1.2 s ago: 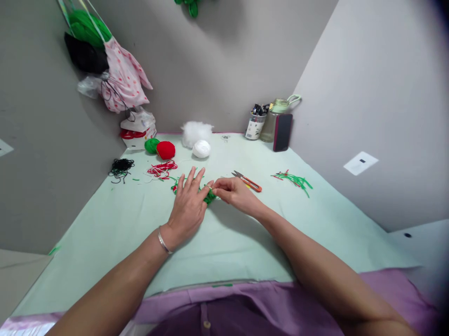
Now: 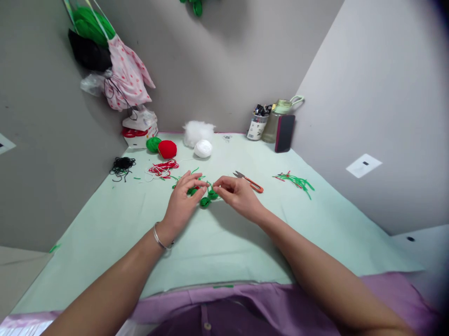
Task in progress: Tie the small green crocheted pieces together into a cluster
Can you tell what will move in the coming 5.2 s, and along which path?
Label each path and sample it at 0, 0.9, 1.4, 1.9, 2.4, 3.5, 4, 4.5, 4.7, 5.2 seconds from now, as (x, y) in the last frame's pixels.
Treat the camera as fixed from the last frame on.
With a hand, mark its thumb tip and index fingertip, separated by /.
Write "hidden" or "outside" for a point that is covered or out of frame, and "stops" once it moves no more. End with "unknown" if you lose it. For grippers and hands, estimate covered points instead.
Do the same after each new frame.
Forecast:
green crocheted cluster with yarn tails: (206, 197) (206, 199) (207, 195) (221, 192) (214, 194) (208, 190) (203, 185) (205, 192) (209, 195) (208, 205)
left hand: (205, 188)/(207, 187) (203, 188)/(201, 191) (200, 182)/(196, 186) (216, 197)/(216, 190) (188, 178)/(189, 175) (196, 173)/(199, 178) (190, 174)/(195, 173) (200, 183)/(199, 177) (209, 193)/(209, 188) (211, 194)/(206, 204)
right hand: (214, 188)/(215, 195) (215, 190)/(214, 193) (215, 188)/(213, 190) (220, 177)/(223, 181) (227, 170)/(228, 177) (213, 185)/(218, 189) (203, 197)/(210, 198) (214, 190)/(218, 190) stops

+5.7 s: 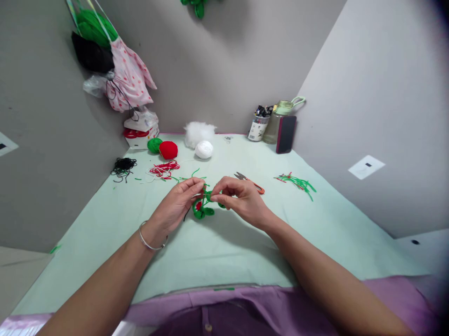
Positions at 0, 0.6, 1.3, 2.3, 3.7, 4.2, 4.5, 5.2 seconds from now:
green crocheted cluster with yarn tails: (206, 205) (210, 206) (207, 204) (211, 203) (208, 208) (204, 208) (205, 203) (209, 220)
left hand: (207, 182)/(206, 190) (212, 188)/(213, 197) (213, 187)/(214, 192) (214, 194)/(209, 200) (213, 190)/(209, 197) (212, 189)/(207, 198) (210, 185)/(208, 187) (221, 204)/(220, 208)
right hand: (209, 197)/(214, 200) (214, 191)/(211, 191) (217, 188)/(217, 193) (223, 181)/(225, 183) (215, 192)/(217, 194) (213, 189)/(215, 195) (214, 185)/(211, 192) (214, 198)/(211, 203)

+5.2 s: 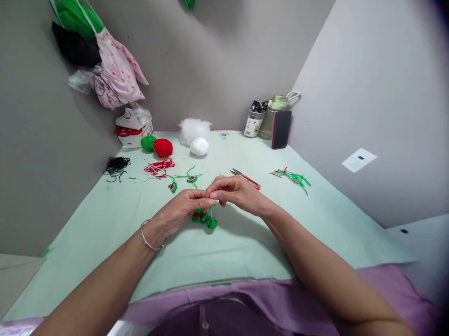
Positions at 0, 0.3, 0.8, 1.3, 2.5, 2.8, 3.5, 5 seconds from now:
green crocheted cluster with yarn tails: (204, 217) (207, 206) (207, 210) (206, 200) (197, 200) (199, 204) (206, 194) (210, 194)
left hand: (217, 200)/(216, 205) (215, 199)/(208, 206) (214, 196)/(212, 203) (204, 178)/(211, 184) (193, 171)/(196, 185) (198, 175)/(197, 188) (201, 178)/(204, 184) (209, 188)/(205, 184)
right hand: (209, 195)/(206, 200) (221, 172)/(222, 177) (221, 170)/(222, 174) (228, 166)/(226, 166) (215, 189)/(214, 195) (212, 190)/(212, 195) (213, 184)/(216, 188) (213, 189)/(215, 191)

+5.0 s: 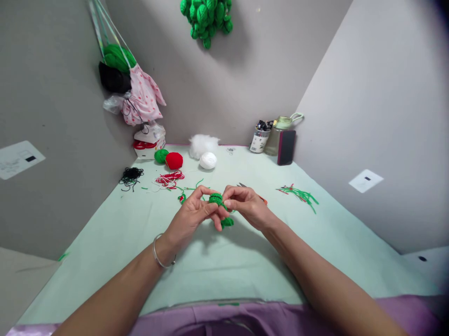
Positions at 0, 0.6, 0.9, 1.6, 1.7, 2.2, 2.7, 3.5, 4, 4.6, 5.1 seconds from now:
green crocheted cluster with yarn tails: (220, 208) (217, 211) (222, 218) (225, 220) stops
left hand: (220, 203)/(215, 198) (219, 202)/(215, 200) (223, 205)/(225, 206) (224, 205)/(225, 208) (224, 207)/(227, 206) (229, 211)/(229, 216) (230, 211)/(229, 217) (225, 208)/(227, 201) (223, 204)/(221, 207) (216, 199)/(216, 203) (218, 199)/(216, 205)
right hand: (223, 204)/(224, 206) (222, 197)/(220, 199) (220, 202)/(221, 205) (221, 199)/(223, 201) (219, 199)/(221, 200) (226, 188)/(228, 190) (231, 183)/(235, 189) (229, 185)/(229, 188) (222, 191)/(222, 193) stops

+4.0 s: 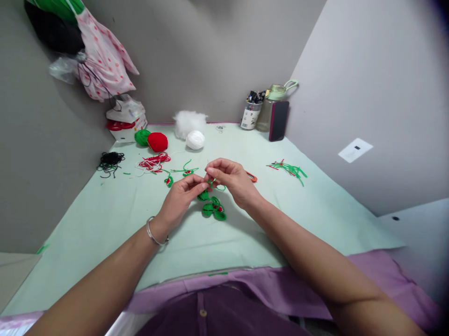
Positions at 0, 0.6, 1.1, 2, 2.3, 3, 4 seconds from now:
left hand: (209, 183)/(208, 186) (202, 178)/(203, 182) (203, 178)/(203, 185) (210, 185)/(211, 193) (209, 182)/(206, 186) (209, 183)/(209, 187) (201, 177)/(202, 178)
right hand: (206, 169)/(208, 172) (206, 169)/(208, 173) (208, 168)/(211, 171) (204, 181)/(209, 184) (206, 175)/(210, 179) (207, 176)/(211, 181) (227, 151)/(226, 155)

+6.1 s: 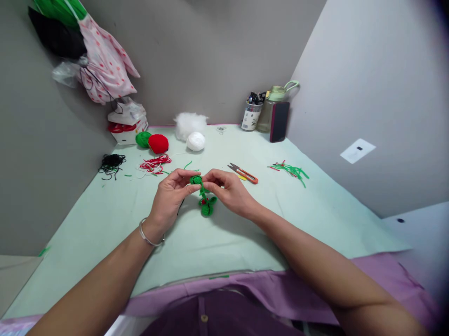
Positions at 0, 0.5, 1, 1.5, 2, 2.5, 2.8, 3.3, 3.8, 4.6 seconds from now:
left hand: (202, 187)/(197, 175) (203, 184)/(196, 178) (210, 188)/(207, 186) (209, 186)/(207, 184) (206, 187)/(206, 180) (199, 182)/(198, 174) (200, 182)/(198, 174) (200, 181)/(197, 174) (202, 184)/(198, 176) (202, 185)/(198, 178)
right hand: (204, 184)/(205, 188) (205, 185)/(206, 178) (211, 171)/(214, 175) (217, 163)/(220, 168) (214, 165)/(216, 171) (211, 179)/(204, 183) (213, 182)/(207, 188) (213, 181)/(206, 187) (213, 183)/(208, 190) (208, 182)/(207, 187)

